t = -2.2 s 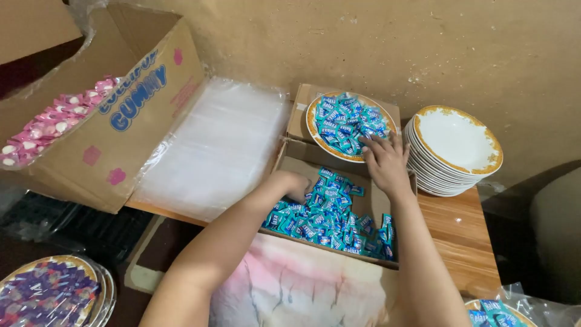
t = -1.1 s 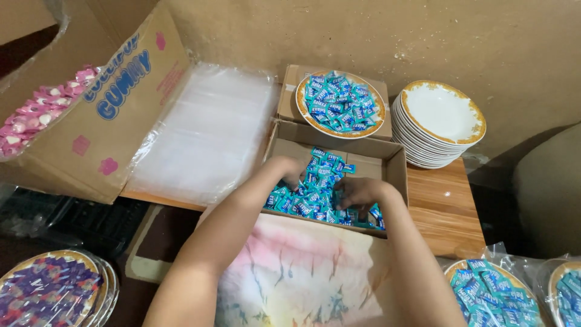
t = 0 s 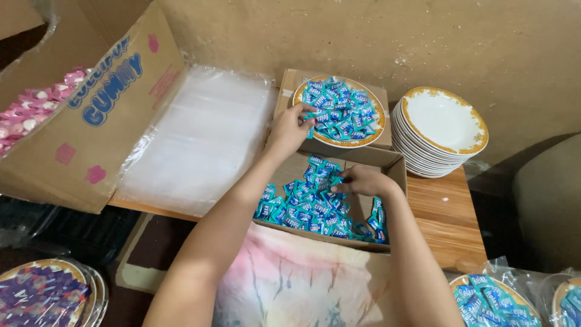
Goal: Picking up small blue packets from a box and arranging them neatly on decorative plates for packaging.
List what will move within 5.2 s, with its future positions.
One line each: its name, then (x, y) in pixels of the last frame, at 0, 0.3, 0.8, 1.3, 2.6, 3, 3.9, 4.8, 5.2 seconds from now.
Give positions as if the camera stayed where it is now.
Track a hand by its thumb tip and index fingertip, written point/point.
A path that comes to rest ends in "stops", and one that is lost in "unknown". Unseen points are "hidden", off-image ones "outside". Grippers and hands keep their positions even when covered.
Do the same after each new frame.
small blue candy packets: (309, 120) (312, 108) (319, 125) (326, 130) hidden hidden hidden hidden hidden
small blue candy packets: (337, 182) (343, 167) (357, 150) (361, 151) hidden hidden hidden hidden hidden
small blue candy packets: hidden hidden hidden hidden hidden hidden (303, 164) (309, 113) (307, 104)
left hand: (314, 123)/(316, 113) (318, 111)/(316, 101) (331, 128)/(328, 125) (334, 133)/(331, 131) (293, 199)/(289, 188) (301, 198)/(295, 189) (304, 160)/(309, 157) (312, 121)/(311, 110) (308, 115)/(306, 103)
right hand: (335, 191)/(340, 188) (341, 174)/(340, 168) (361, 152)/(359, 147) (358, 148)/(359, 139) (354, 198)/(356, 188) (322, 212)/(324, 187) (335, 187)/(339, 188) (326, 194)/(330, 187) (330, 189)/(333, 183)

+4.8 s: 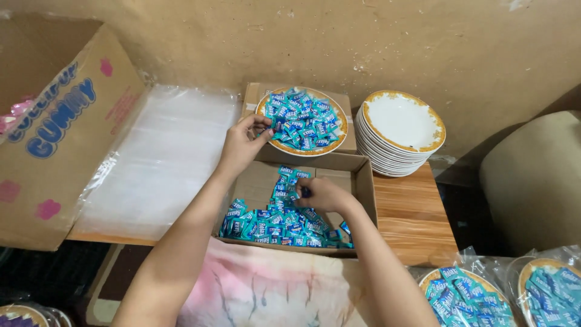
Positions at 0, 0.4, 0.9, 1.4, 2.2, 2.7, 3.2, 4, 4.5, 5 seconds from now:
small blue candy packets: (271, 126) (268, 117) (269, 114) (268, 113) hidden hidden hidden hidden hidden hidden
small blue candy packets: (303, 192) (306, 189) (300, 192) (296, 189) (334, 141) (337, 134) (342, 130) (345, 124) (340, 132) hidden
left hand: (274, 134)/(271, 124) (269, 128)/(267, 117) (270, 126)/(269, 112) (271, 126)/(270, 109) (271, 137)/(279, 131) (269, 138)/(277, 130) (289, 130)/(297, 121) (291, 120)/(299, 119) (309, 146)/(300, 136) (286, 122)/(284, 112)
right hand: (296, 205)/(300, 197) (300, 200)/(303, 193) (294, 202)/(298, 195) (297, 198)/(301, 193) (333, 145)/(334, 146) (326, 142)/(334, 143) (329, 137)/(337, 137) (344, 130)/(347, 124) (341, 135)/(343, 130) (341, 136)/(338, 132)

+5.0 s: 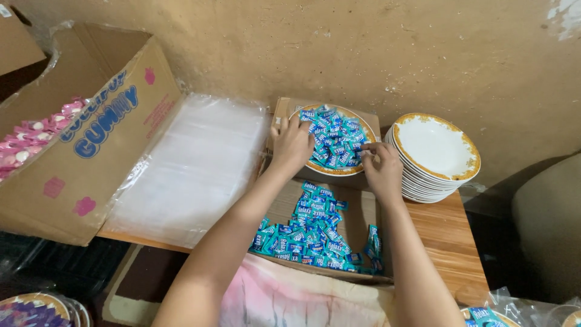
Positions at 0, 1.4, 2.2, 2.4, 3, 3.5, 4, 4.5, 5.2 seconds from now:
small blue candy packets: hidden hidden hidden hidden hidden hidden hidden (293, 193) (294, 142)
left hand: (310, 136)/(308, 126) (303, 154)/(303, 147) (314, 165)/(316, 153) (315, 165)/(317, 152) (308, 158)/(312, 146) (282, 253)/(281, 223) (288, 233)/(291, 220) (296, 206)/(302, 193) (305, 147)/(303, 136)
right hand: (365, 154)/(362, 150) (336, 149)/(330, 143) (342, 162)/(337, 153) (334, 161)/(336, 149) (348, 158)/(346, 143) (336, 252)/(341, 230) (316, 250)/(320, 234) (330, 227)/(333, 223) (328, 227)/(331, 223)

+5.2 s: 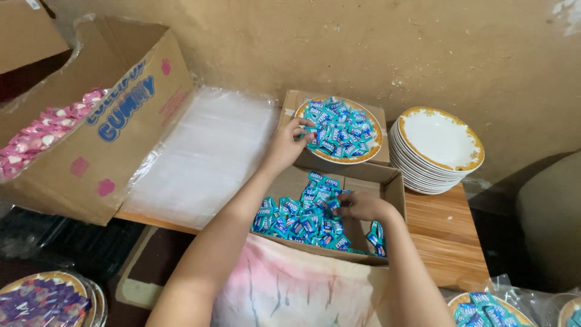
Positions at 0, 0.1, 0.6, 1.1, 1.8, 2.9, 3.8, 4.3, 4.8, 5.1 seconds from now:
small blue candy packets: (336, 203) (333, 205) (341, 177) (361, 147) hidden hidden hidden hidden hidden hidden
small blue candy packets: hidden hidden hidden hidden hidden (342, 198) (348, 203) (346, 193) (349, 183) (366, 164)
left hand: (318, 136)/(316, 125) (319, 126)/(317, 117) (305, 132)/(301, 124) (297, 188)/(295, 186) (286, 222)/(284, 212) (282, 222)/(281, 211) (287, 217)/(304, 202) (288, 215)/(293, 204) (292, 220)/(295, 208) (297, 200)/(299, 196)
right hand: (339, 214)/(341, 211) (337, 214)/(339, 210) (341, 183)/(343, 188) (364, 156)/(359, 145) (332, 227)/(331, 209) (344, 202)/(340, 187) (349, 194)/(342, 192) (351, 200)/(341, 178) (353, 189)/(356, 169) (368, 171)/(376, 157)

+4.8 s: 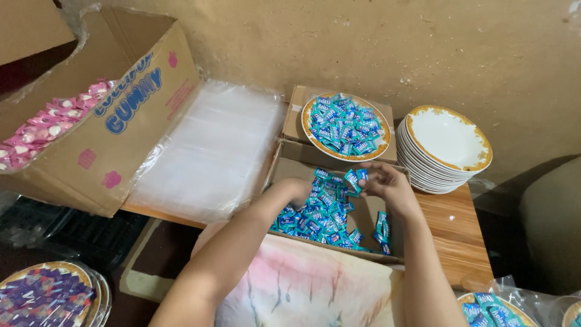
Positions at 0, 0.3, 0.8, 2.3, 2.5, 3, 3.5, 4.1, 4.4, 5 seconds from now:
small blue candy packets: (356, 178) (374, 159) (375, 139) hidden hidden hidden hidden hidden hidden hidden
small blue candy packets: hidden (312, 184) (320, 125) hidden hidden hidden hidden hidden hidden hidden
small blue candy packets: hidden hidden hidden hidden hidden hidden (346, 193) (352, 198) (360, 195) (363, 195)
left hand: (296, 213)/(299, 202) (303, 194)/(305, 190) (317, 128)/(325, 124) (301, 223)/(297, 213) (303, 224)/(303, 214) (308, 203)/(311, 198) (311, 181)/(318, 178) (319, 211)/(326, 204) (320, 213)/(324, 212) (321, 218)/(330, 207)
right hand: (360, 184)/(363, 164) (376, 166)/(384, 152) (368, 147)/(376, 132) (323, 238)/(323, 208) (326, 233)/(325, 213) (339, 210)/(340, 212) (349, 202)/(344, 190) (359, 203)/(349, 186) (366, 200)/(358, 185) (370, 199)/(363, 184)

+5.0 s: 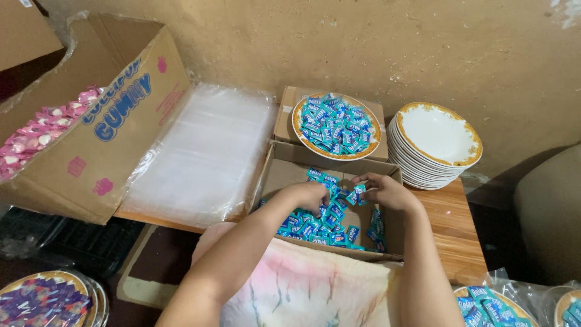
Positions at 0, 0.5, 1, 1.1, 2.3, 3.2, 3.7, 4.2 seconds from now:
small blue candy packets: (357, 193) (359, 191) (353, 200) (350, 200) (370, 134) hidden hidden hidden
small blue candy packets: (325, 204) (332, 188) (310, 122) (308, 122) hidden hidden hidden hidden
left hand: (317, 217)/(325, 207) (327, 194)/(329, 189) (311, 125)/(314, 118) (309, 124)/(315, 120) (321, 139)/(319, 126) (321, 144)/(321, 126) (299, 213)/(306, 190) (305, 216)/(308, 205)
right hand: (364, 197)/(357, 183) (365, 195)/(359, 181) (358, 204)/(347, 189) (356, 204)/(346, 191) (366, 142)/(369, 128) (362, 142)/(371, 125) (357, 203)/(355, 196) (329, 229)/(327, 213)

